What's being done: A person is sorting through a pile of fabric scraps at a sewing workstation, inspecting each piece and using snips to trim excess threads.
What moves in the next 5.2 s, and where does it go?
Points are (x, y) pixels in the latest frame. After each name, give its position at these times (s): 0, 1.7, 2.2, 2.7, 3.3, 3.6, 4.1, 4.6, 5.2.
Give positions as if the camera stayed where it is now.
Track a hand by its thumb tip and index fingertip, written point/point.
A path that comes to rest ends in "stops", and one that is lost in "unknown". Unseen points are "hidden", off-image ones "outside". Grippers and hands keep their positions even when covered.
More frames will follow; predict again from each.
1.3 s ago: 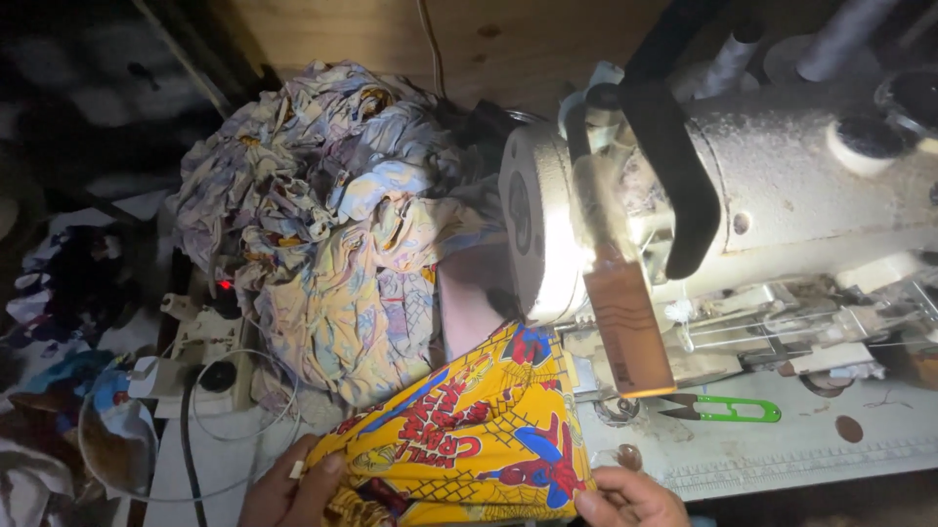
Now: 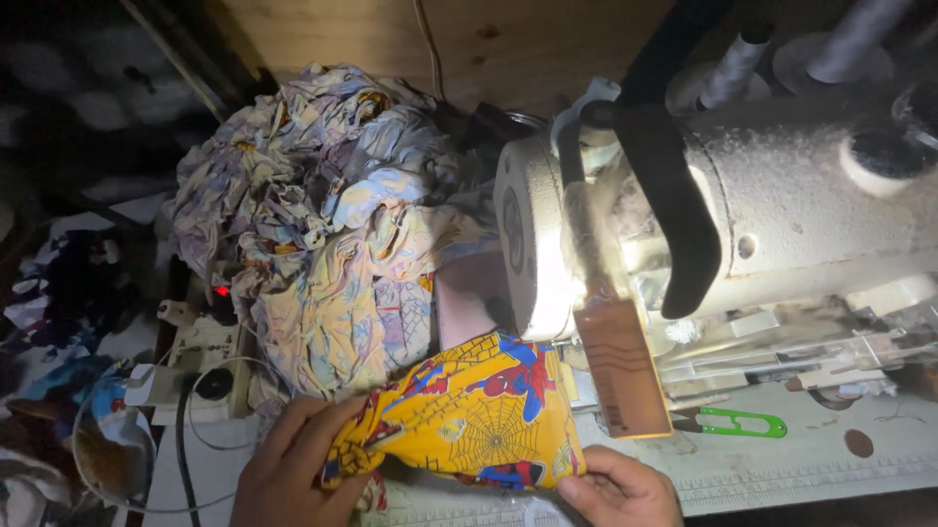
yellow Spider-Man print garment: (462, 414) (453, 429) (526, 401) (502, 389) (455, 421) (448, 428) (440, 442) (463, 465) (485, 453)
green thread snips: (725, 422) (725, 422) (725, 422) (725, 422) (716, 433) (580, 418) (524, 401) (559, 432) (547, 488)
left hand: (359, 475)/(360, 398) (355, 462)/(367, 470) (494, 368)/(494, 357) (492, 321)/(489, 339) (452, 404)/(420, 389) (435, 408)/(426, 423) (424, 415)/(422, 429) (465, 479)/(459, 453) (491, 465)/(491, 454)
right hand: (560, 483)/(557, 462) (554, 440)/(552, 448) (797, 457)/(826, 472) unknown

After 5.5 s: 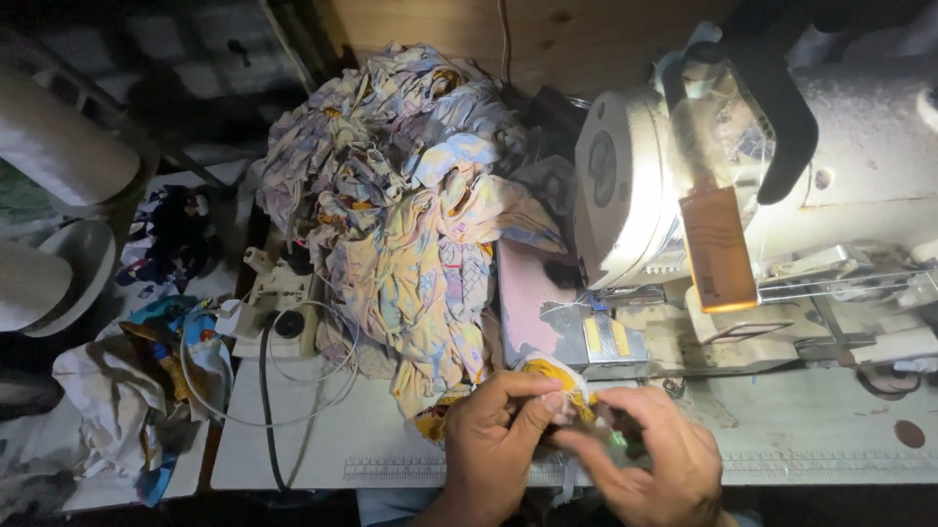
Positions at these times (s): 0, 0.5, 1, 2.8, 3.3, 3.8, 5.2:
green thread snips: (616, 432) (625, 428) hidden (778, 417) stops
pale orange and blue dinosaur print garment: (415, 297) (415, 297) (415, 297) (415, 297) (411, 302) (367, 284) (469, 506)
left hand: (555, 396)/(554, 387) (551, 398)/(546, 394) (541, 381)/(542, 382) (455, 371)/(463, 382) (403, 201)/(397, 211) (266, 150)/(272, 173) (340, 450)/(340, 424)
right hand: (577, 421)/(602, 390) (573, 422)/(604, 392) (613, 408)/(607, 426) unknown

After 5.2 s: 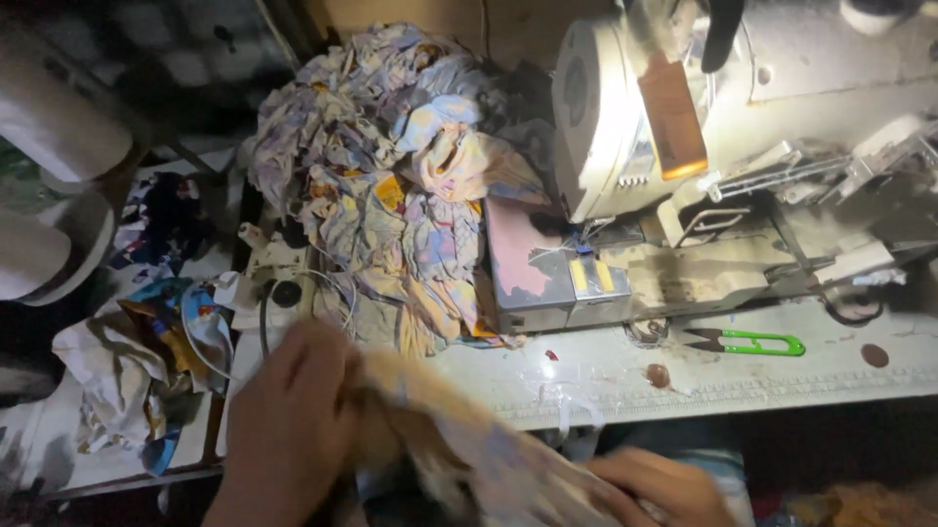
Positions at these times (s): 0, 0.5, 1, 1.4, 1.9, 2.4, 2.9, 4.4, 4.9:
green thread snips: (744, 343) (744, 343) (744, 343) (744, 343) (681, 412) (646, 403) (778, 343) stops
pale orange and blue dinosaur print garment: (469, 439) (431, 374) (448, 372) (461, 370) (457, 367) (453, 379) (450, 382) (442, 373) (442, 374)
left hand: (345, 394)/(344, 367) (597, 418)/(584, 404) (598, 420)/(601, 425) (640, 410)/(635, 410) (616, 384)/(619, 391) (621, 407)/(625, 410) (629, 464)/(626, 457) (530, 504)/(535, 471) (514, 501)/(523, 473)
right hand: (594, 490)/(578, 478) (622, 428)/(608, 405) (592, 437)/(592, 437) (674, 409)/(673, 401) (676, 428)/(661, 379) (638, 416)/(621, 419) (643, 477)/(629, 419) (553, 490)/(551, 502) (554, 471)/(582, 509)

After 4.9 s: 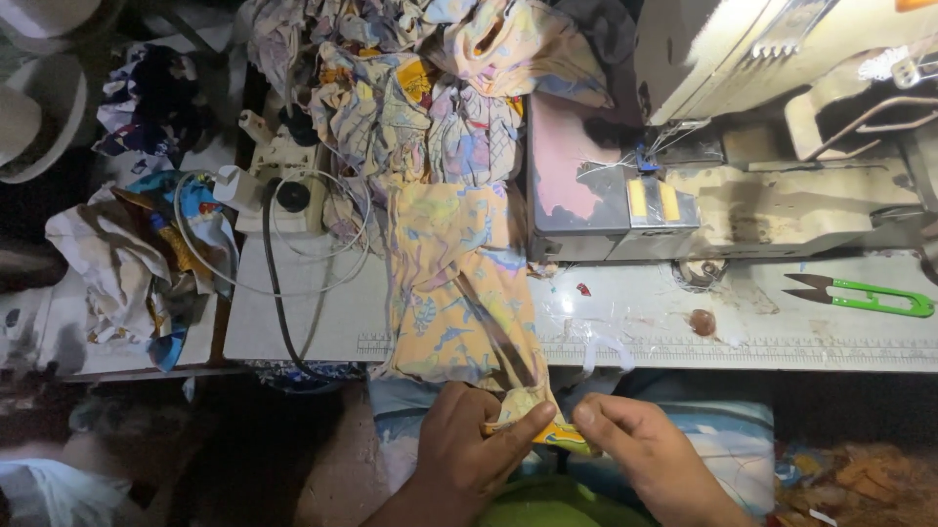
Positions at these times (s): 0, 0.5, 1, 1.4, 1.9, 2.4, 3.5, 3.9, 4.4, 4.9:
pale orange and blue dinosaur print garment: (462, 293) (461, 292) (460, 294) (450, 292) (513, 273) (516, 262) (519, 257) (528, 252) (522, 243) (508, 239)
left hand: (528, 428)/(542, 404) (520, 419)/(527, 388) (543, 420)/(548, 397) (531, 386)/(544, 377) (618, 141)/(598, 150) (605, 135)/(609, 115) (624, 131)/(624, 90) (614, 89)/(632, 69) (617, 144)/(616, 135) (595, 110)/(584, 100)
right hand: (576, 404)/(601, 444) (571, 429)/(570, 389) (608, 416)/(592, 386) (628, 407)/(615, 380) (643, 239)/(635, 288) (642, 255)/(621, 279) (634, 232)/(645, 207) (636, 238)/(650, 205) (649, 229)/(632, 196) (666, 206)/(642, 205)

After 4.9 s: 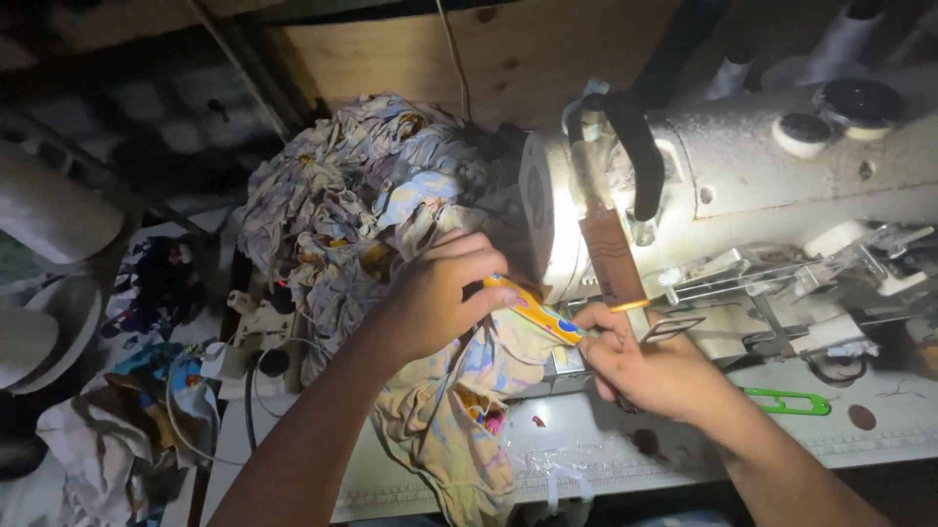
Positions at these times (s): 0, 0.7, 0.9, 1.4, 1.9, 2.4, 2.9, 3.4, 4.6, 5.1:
pale orange and blue dinosaur print garment: (462, 398) (465, 415) (466, 412) (468, 410) (471, 451) (463, 348) (484, 381) (488, 375) (407, 342) (454, 394)
left hand: (514, 293)/(506, 284) (532, 315)/(540, 315) (521, 295)/(515, 293) (525, 305)/(524, 303) (547, 342)/(540, 331) (474, 381)/(479, 373) (537, 350)/(520, 337) (541, 319)/(527, 330) (567, 377)/(554, 366) (541, 363)/(529, 348)
right hand: (585, 356)/(569, 353) (575, 353)/(563, 350) (566, 347)/(568, 351) (568, 337)/(566, 346) (554, 384)/(568, 411) (562, 417)/(552, 438) (561, 411)/(551, 399) (560, 413)/(552, 414) (553, 397)/(555, 414) (559, 417)/(552, 423)

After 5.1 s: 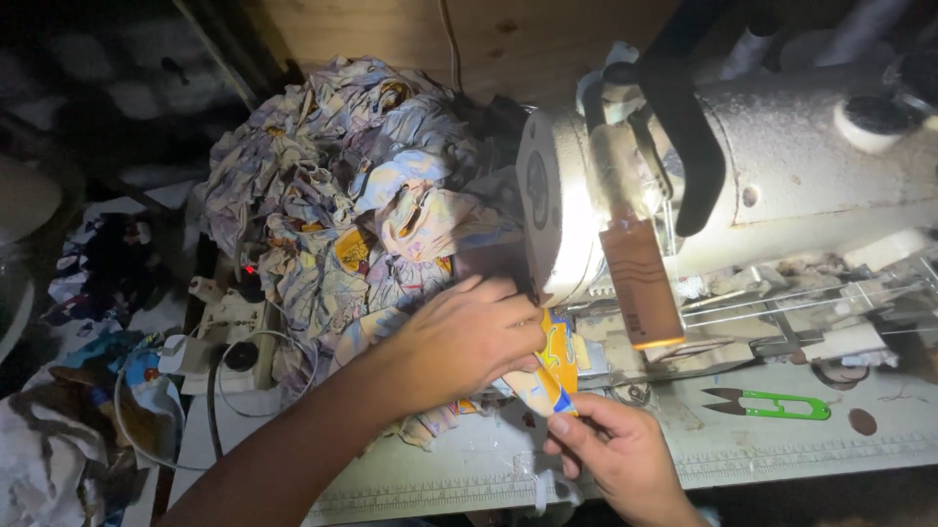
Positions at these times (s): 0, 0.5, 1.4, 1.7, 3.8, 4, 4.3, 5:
green thread snips: (768, 404) (768, 404) (768, 404) (768, 404) (768, 404) (768, 404) (757, 406) (562, 370)
pale orange and blue dinosaur print garment: (440, 398) (377, 348) (413, 364) (405, 361) (395, 349) (427, 384) (363, 405) (378, 407)
left hand: (535, 368)/(523, 352) (548, 371)/(524, 370) (565, 407)/(543, 420) (567, 385)/(540, 402) (502, 270)/(494, 266) (450, 238)/(442, 232) (479, 362)/(461, 349) (478, 392)/(473, 406)
right hand: (552, 423)/(544, 428) (549, 412)/(542, 390) (561, 416)/(551, 402) (563, 405)/(552, 382) unknown

